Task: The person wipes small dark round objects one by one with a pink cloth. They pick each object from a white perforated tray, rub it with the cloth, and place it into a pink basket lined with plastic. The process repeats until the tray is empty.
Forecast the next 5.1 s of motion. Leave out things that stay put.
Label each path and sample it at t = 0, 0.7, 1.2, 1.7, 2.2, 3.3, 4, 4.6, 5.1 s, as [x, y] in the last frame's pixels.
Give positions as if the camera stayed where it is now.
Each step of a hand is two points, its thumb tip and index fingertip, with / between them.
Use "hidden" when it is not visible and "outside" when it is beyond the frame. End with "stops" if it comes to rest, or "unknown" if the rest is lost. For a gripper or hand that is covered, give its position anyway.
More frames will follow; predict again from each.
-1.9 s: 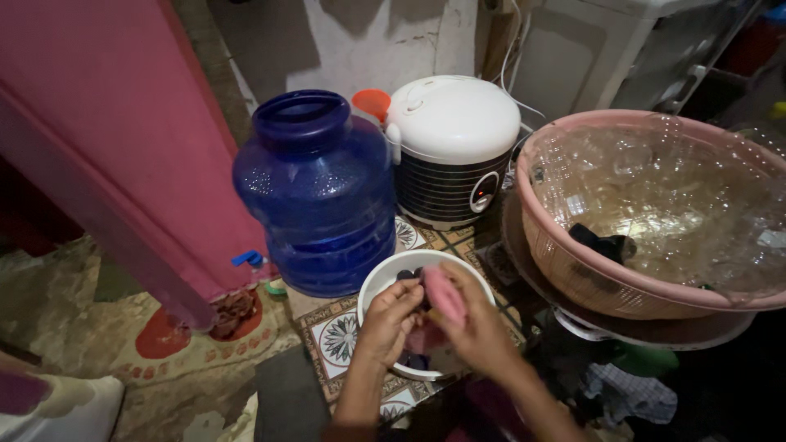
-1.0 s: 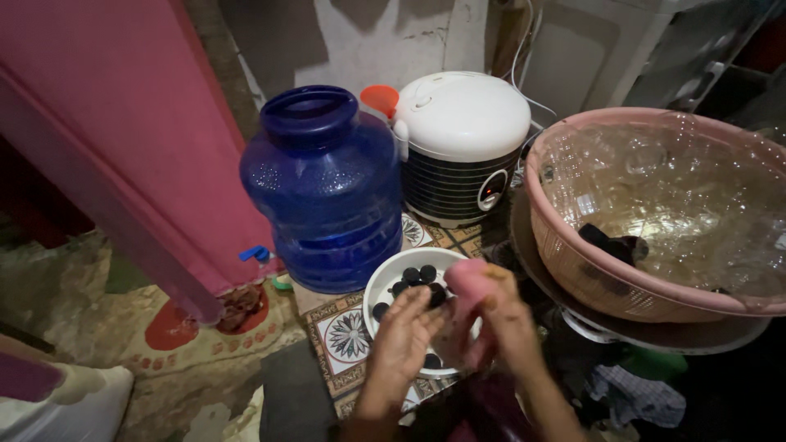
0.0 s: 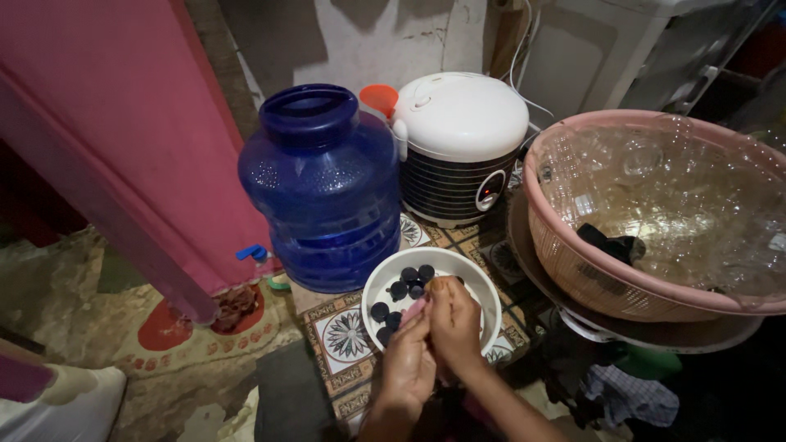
pink cloth: [418, 313] [439, 322] [537, 291] [753, 289] [768, 274] [547, 293] [553, 308] [499, 336] [507, 328]
black bottle cap: [439, 308] [443, 306] [522, 269] [625, 221] hidden hidden hidden hidden hidden
black bottle cap: hidden hidden hidden hidden hidden hidden [499, 285] [499, 297] [499, 307]
left hand: [425, 311]/[430, 298] [432, 308]/[443, 305] [472, 277]/[486, 273] [502, 279]/[497, 275] [476, 298]/[477, 290] [477, 288]/[481, 272] [487, 286]/[488, 282] [490, 306]/[498, 291] [480, 300]/[495, 292]
right hand: [439, 285]/[428, 291] [454, 267]/[442, 265] [524, 262]/[533, 257] [637, 207]/[652, 204] [676, 251]/[697, 222] [537, 300]/[550, 276] [552, 293]/[555, 274] [514, 270]/[498, 265] [527, 265]/[519, 252]

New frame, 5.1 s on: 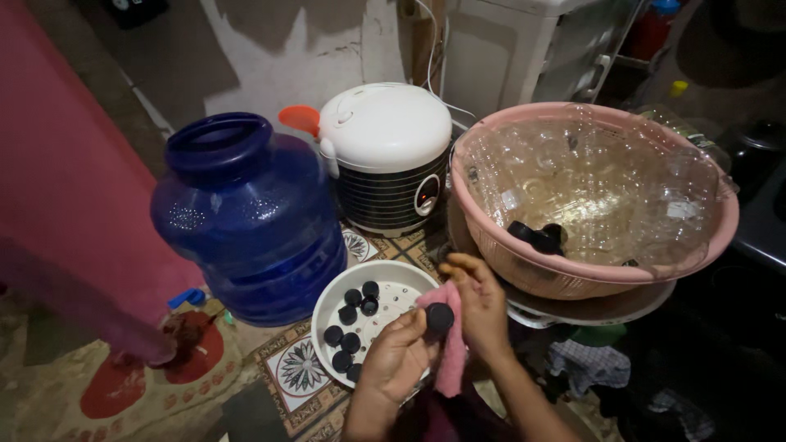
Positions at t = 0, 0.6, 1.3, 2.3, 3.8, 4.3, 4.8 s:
pink cloth: [448, 338] [514, 294] [527, 301] [420, 347] [423, 345] [422, 343] [491, 321]
black bottle cap: [438, 318] [495, 244] hidden hidden hidden hidden hidden
black bottle cap: [368, 306] [368, 306] [366, 307] hidden [408, 322] [408, 320] [474, 270]
left hand: [420, 314]/[434, 304] [438, 283]/[449, 270] [368, 310]/[364, 296] [421, 318]/[428, 312] [403, 319]/[409, 310] [406, 319]/[412, 305] [455, 282]/[457, 261]
right hand: [458, 273]/[450, 261] [502, 260]/[511, 246] [500, 262]/[511, 243] [429, 291]/[422, 292] [418, 340]/[418, 311] [419, 331]/[422, 303] [481, 289]/[489, 267]

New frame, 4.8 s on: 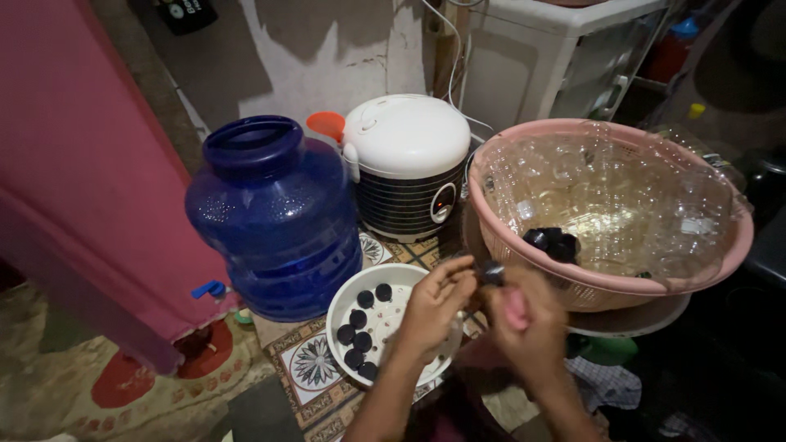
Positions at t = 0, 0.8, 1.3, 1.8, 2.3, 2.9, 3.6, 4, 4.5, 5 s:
pink cloth: [506, 322] [638, 325] [546, 286] [462, 336] [464, 342] [431, 348] [445, 334] [430, 341] [459, 351] [496, 367]
black bottle cap: [490, 273] [549, 248] hidden hidden hidden hidden hidden hidden hidden hidden
black bottle cap: [394, 379] [394, 379] [394, 379] [398, 364] [402, 350] [412, 325] [424, 318] [431, 326] [441, 337] [478, 298]
left hand: [472, 284]/[473, 264] [528, 283]/[539, 246] [429, 296]/[435, 275] [399, 389]/[398, 368] [405, 362]/[415, 342] [419, 333]/[420, 321] [413, 321]/[416, 316] [428, 343]/[435, 336] [427, 328]/[441, 326] [454, 296]/[465, 287]
right hand: [497, 291]/[506, 270] [554, 260]/[558, 250] [540, 285]/[537, 243] [469, 321]/[459, 288] [470, 315]/[476, 295] [419, 339]/[424, 311] [446, 318]/[448, 296] [432, 307]/[425, 304] [460, 295]/[457, 286] [500, 295]/[501, 282]

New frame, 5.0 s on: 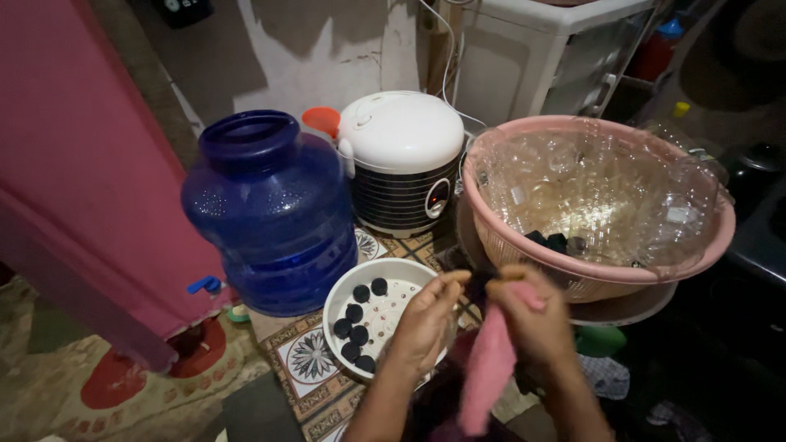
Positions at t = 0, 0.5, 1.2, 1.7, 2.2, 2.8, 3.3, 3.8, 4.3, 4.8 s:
pink cloth: [494, 354] [543, 305] [462, 343] [423, 344] [429, 337] [425, 353] [473, 351] [529, 315] [529, 305] [448, 331]
black bottle cap: [476, 287] [542, 227] [537, 238] [537, 238] [537, 238] [537, 238] [537, 238] hidden hidden hidden
black bottle cap: [359, 335] [369, 326] [383, 315] [411, 305] [415, 310] [440, 315] [463, 320] [534, 239] hidden hidden
black bottle cap: [354, 313] [354, 313] [354, 313] [354, 313] [354, 313] [354, 313] [354, 313] [354, 313] [371, 309] [383, 306]
left hand: [453, 286]/[463, 278] [400, 274]/[401, 263] [387, 326]/[387, 311] [418, 313]/[420, 294] [412, 307]/[414, 290] [424, 332]/[433, 318] [443, 311]/[460, 309] [439, 287]/[442, 279] [368, 310]/[366, 301] [384, 305]/[382, 299]
right hand: [497, 284]/[499, 272] [548, 249]/[565, 227] [453, 313]/[460, 293] [428, 306]/[425, 295] [439, 304]/[434, 296] [437, 294]/[423, 299] [476, 283]/[458, 282] [528, 257]/[551, 252] [534, 256]/[548, 241] [442, 297]/[458, 275]

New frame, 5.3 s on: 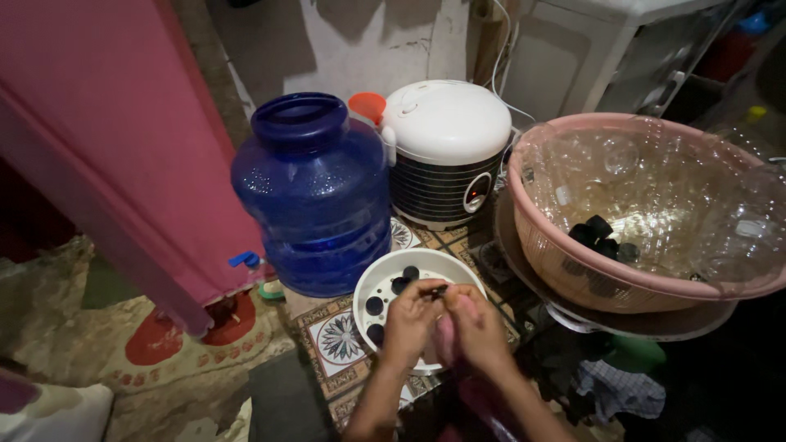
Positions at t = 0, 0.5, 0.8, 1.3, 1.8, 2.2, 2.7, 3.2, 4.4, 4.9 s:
pink cloth: [452, 329] [455, 330] [452, 300] [471, 333] [502, 317] [584, 313] [590, 316] [593, 307] [465, 323] [479, 346]
black bottle cap: [437, 291] [441, 296] [448, 293] [459, 288] [471, 283] [591, 230] hidden hidden hidden hidden
left hand: [442, 299]/[445, 282] [438, 299]/[439, 278] [450, 304]/[460, 297] [454, 307]/[465, 292] [453, 277]/[464, 275] [450, 276]/[453, 267] [378, 303]/[379, 294] [401, 295]/[400, 291] [452, 307]/[458, 293] [469, 316]/[475, 314]
right hand: [452, 292]/[444, 291] [463, 291]/[458, 286] [457, 295]/[456, 279] [483, 266]/[468, 272] [493, 293]/[493, 269] [582, 254]/[598, 238] [593, 259]/[596, 240] [586, 269]/[604, 241] [477, 290]/[465, 279] [499, 271]/[482, 272]

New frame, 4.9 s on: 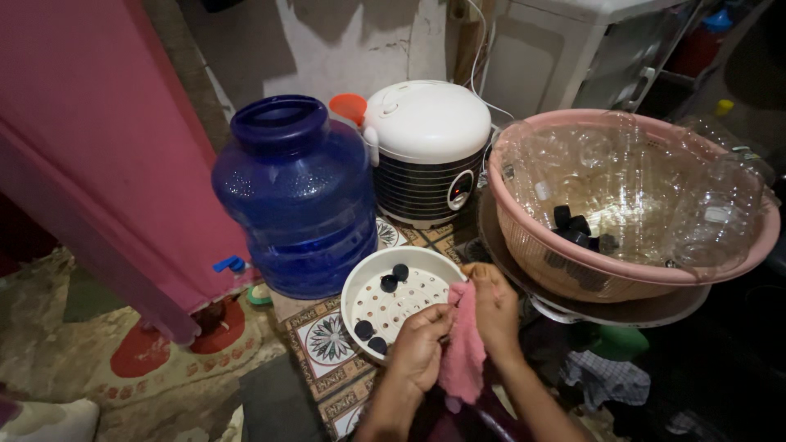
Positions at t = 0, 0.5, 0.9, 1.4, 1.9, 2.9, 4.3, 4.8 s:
pink cloth: [463, 344] [505, 339] [593, 314] [555, 294] [464, 292] [458, 326] [452, 357] [570, 295]
black bottle cap: hidden [491, 298] [531, 257] [583, 205] [583, 205] [583, 205] [583, 205] hidden
black bottle cap: [388, 284] [388, 284] [404, 281] [423, 278] [442, 274] [448, 287] [435, 311] [576, 215]
left hand: [453, 315]/[459, 313] [474, 295]/[482, 297] [424, 263]/[427, 255] [389, 293]/[389, 285] [434, 282]/[439, 282] [450, 292]/[449, 281] [434, 294]/[445, 296] [411, 277]/[407, 267]
right hand: [479, 269]/[463, 271] [502, 304]/[500, 290] [576, 231]/[590, 221] [549, 248]/[559, 226] [487, 258]/[485, 246] [473, 273]/[456, 265] [441, 321]/[445, 299] [577, 232]/[583, 202]

